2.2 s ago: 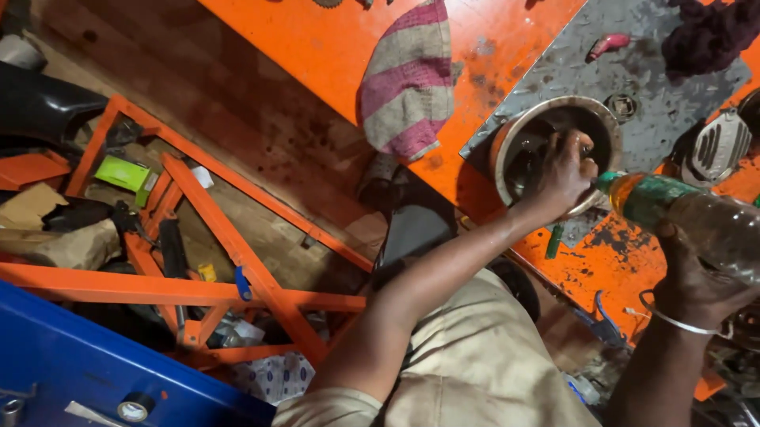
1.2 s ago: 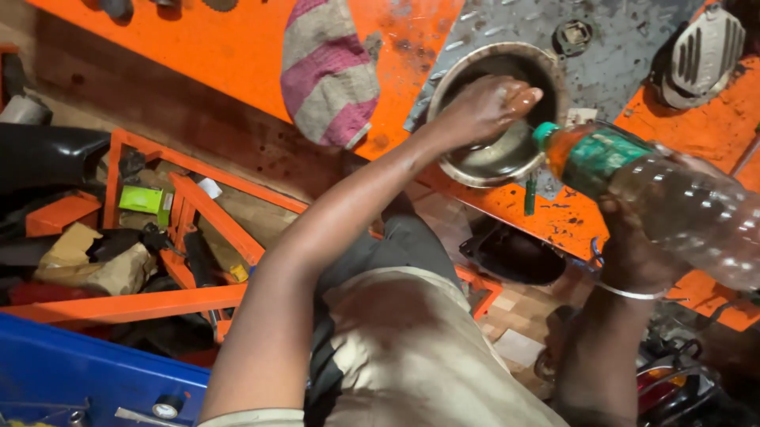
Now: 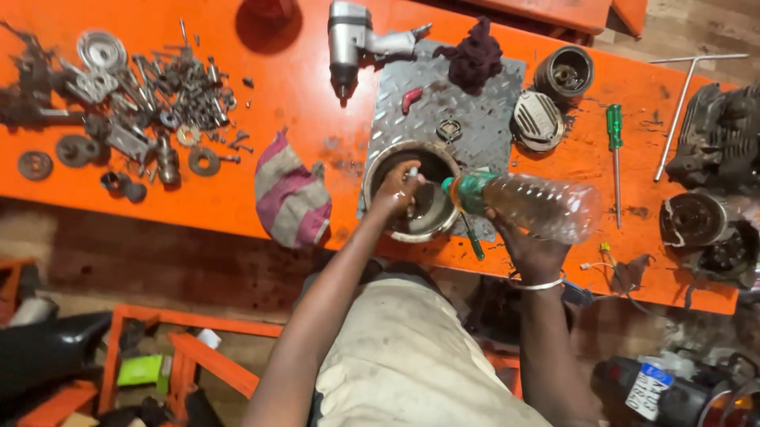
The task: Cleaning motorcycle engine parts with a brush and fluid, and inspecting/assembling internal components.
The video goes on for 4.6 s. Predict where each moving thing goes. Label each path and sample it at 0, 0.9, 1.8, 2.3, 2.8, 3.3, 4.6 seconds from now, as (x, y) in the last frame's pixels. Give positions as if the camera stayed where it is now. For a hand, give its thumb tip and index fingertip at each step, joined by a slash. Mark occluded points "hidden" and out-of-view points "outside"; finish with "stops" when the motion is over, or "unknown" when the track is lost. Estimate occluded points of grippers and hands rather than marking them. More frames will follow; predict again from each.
clear plastic bottle with green cap: (525, 203) (532, 212) (550, 231) (552, 179) (574, 172) (592, 157) (586, 177)
small shiny metal engine part: (412, 173) (426, 170) (420, 168) (428, 164) (439, 159) (410, 150) hidden
left hand: (420, 177)/(418, 165) (433, 186)/(436, 158) (430, 182)/(421, 151) (426, 167)/(443, 168) (449, 166)/(451, 155) (409, 154)/(402, 140) (383, 163)/(379, 159)
right hand: (491, 215)/(517, 193) (490, 221)/(530, 193) (499, 240)/(542, 208) (506, 196)/(523, 168) (587, 169)/(550, 163) (592, 169)/(557, 160) (538, 267)/(545, 263)

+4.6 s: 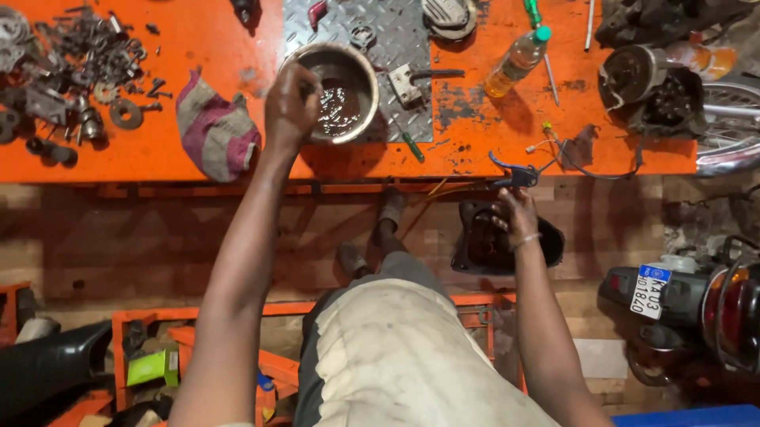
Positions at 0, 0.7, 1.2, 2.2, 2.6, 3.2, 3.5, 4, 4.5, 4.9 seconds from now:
small shiny metal engine part: hidden (273, 71) (217, 240) (274, 222) (280, 221) (277, 211) (279, 196) (262, 195) (267, 198) (272, 196)
blue air blow gun: (515, 174) (546, 181) (370, 185) (335, 205) (328, 190) (330, 187) (330, 180) (323, 191) (322, 194) (330, 193)
left hand: (312, 86)/(305, 80) (269, 42)/(278, 44) (202, 234)/(200, 223) (283, 218)/(283, 212) (266, 202)/(284, 222) (264, 193)/(279, 199) (267, 185)/(279, 184) (237, 182)/(258, 182) (247, 179)/(261, 178) (280, 189)/(279, 182)
right hand: (504, 189)/(512, 186) (539, 193)/(541, 181) (384, 189)/(359, 169) (345, 210)/(343, 197) (336, 196)/(339, 188) (337, 198)/(342, 175) (334, 191)/(343, 180) (332, 203)/(335, 183) (330, 205)/(333, 185) (340, 204)/(344, 182)

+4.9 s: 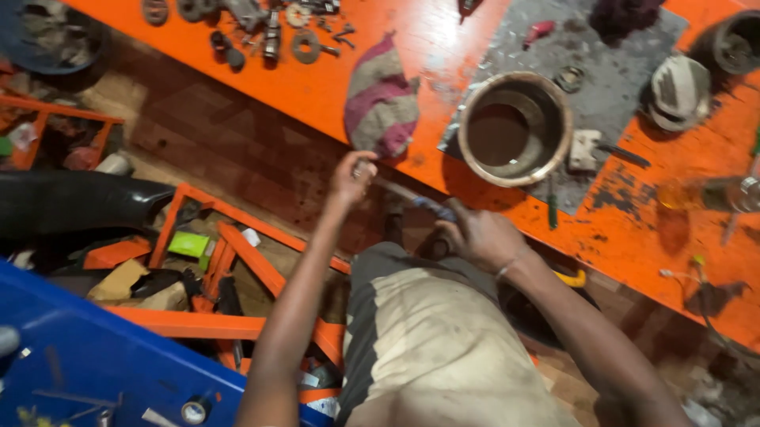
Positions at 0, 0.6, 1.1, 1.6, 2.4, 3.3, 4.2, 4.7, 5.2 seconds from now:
small shiny metal engine part: (362, 170) (374, 181) (381, 171) (368, 170) (382, 178) (391, 184) hidden hidden hidden
blue air blow gun: (435, 209) (449, 201) (449, 197) (441, 205) (437, 215) (456, 240) (498, 265) (661, 319) (628, 264)
left hand: (373, 167)/(374, 159) (374, 162)/(380, 177) (378, 167)/(386, 162) (358, 152)/(375, 171) (380, 155)/(391, 175) (397, 168)/(405, 180) (307, 44)/(300, 46) (346, 112)/(343, 100) (319, 227)/(319, 217)
right hand: (442, 227)/(452, 202) (453, 218)/(465, 194) (453, 214)/(465, 192) (447, 220)/(458, 199) (467, 231)/(461, 206) (465, 263)/(474, 238) (490, 284)/(507, 265) (653, 299)/(656, 308) (621, 254)/(632, 260)

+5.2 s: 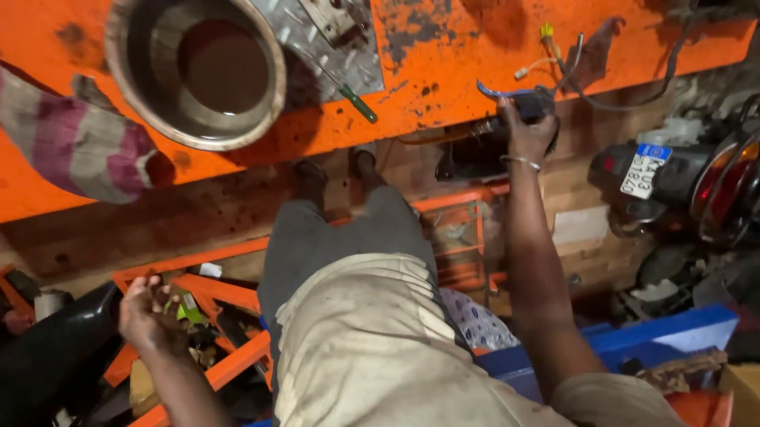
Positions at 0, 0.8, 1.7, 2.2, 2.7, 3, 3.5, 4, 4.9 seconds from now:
blue air blow gun: (526, 102) (528, 122) stops
left hand: (145, 290)/(143, 278) (150, 246)/(154, 241) (311, 180)/(312, 176) (313, 181)/(310, 176) (247, 190)/(251, 185) (220, 159)/(212, 156) (234, 120)/(232, 116) (218, 80)/(219, 78) (173, 98)/(168, 94)
right hand: (504, 99)/(520, 98) (416, 184)/(424, 172) (371, 170)/(369, 159) (383, 158)/(383, 146) (388, 167)/(384, 155) (447, 169)/(445, 156) (448, 211)/(449, 197) (418, 232)/(420, 217) (393, 200)/(394, 186)

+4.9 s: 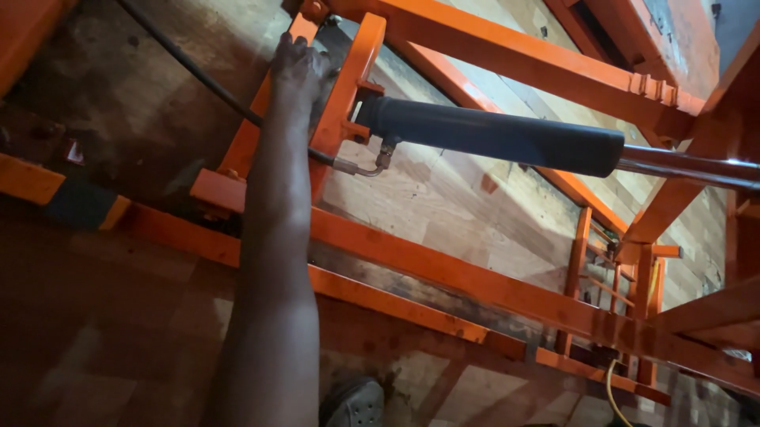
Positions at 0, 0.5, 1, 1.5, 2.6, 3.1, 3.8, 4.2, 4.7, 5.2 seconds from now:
green toothbrush: hidden hidden outside hidden outside (735, 234) outside stops
left hand: (324, 63)/(319, 53) (343, 131)/(345, 120) outside outside outside outside outside outside outside outside
right hand: (586, 349)/(576, 332) (577, 318)/(564, 300) outside/(621, 420) outside (751, 275)/(727, 263) (682, 234)/(684, 229) outside/(748, 175) outside outside/(756, 226) outside

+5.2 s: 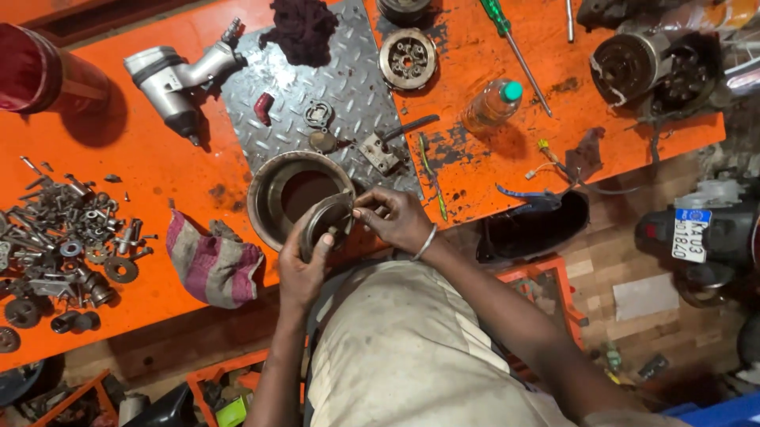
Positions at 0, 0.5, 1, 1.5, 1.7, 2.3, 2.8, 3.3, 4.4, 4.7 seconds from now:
round finned metal engine cover: (325, 227) (332, 237) (260, 228) (303, 263) (304, 263) (307, 260) (303, 243) (279, 272) (292, 267) (301, 274)
left hand: (329, 236)/(318, 211) (338, 246)/(327, 210) (279, 217)/(276, 194) (338, 241)/(330, 206) (338, 242)/(331, 209) (336, 239)/(326, 215) (294, 212)/(318, 215) (269, 228)/(309, 211) (267, 229)/(303, 210) (281, 224)/(329, 215)
right hand: (356, 213)/(357, 207) (363, 198)/(363, 195) (382, 188)/(385, 185) (349, 208)/(341, 191) (351, 202)/(349, 193) (353, 210)/(353, 197) (364, 185)/(363, 189) (355, 219)/(350, 206) (395, 165)/(394, 154) (347, 221)/(343, 207)

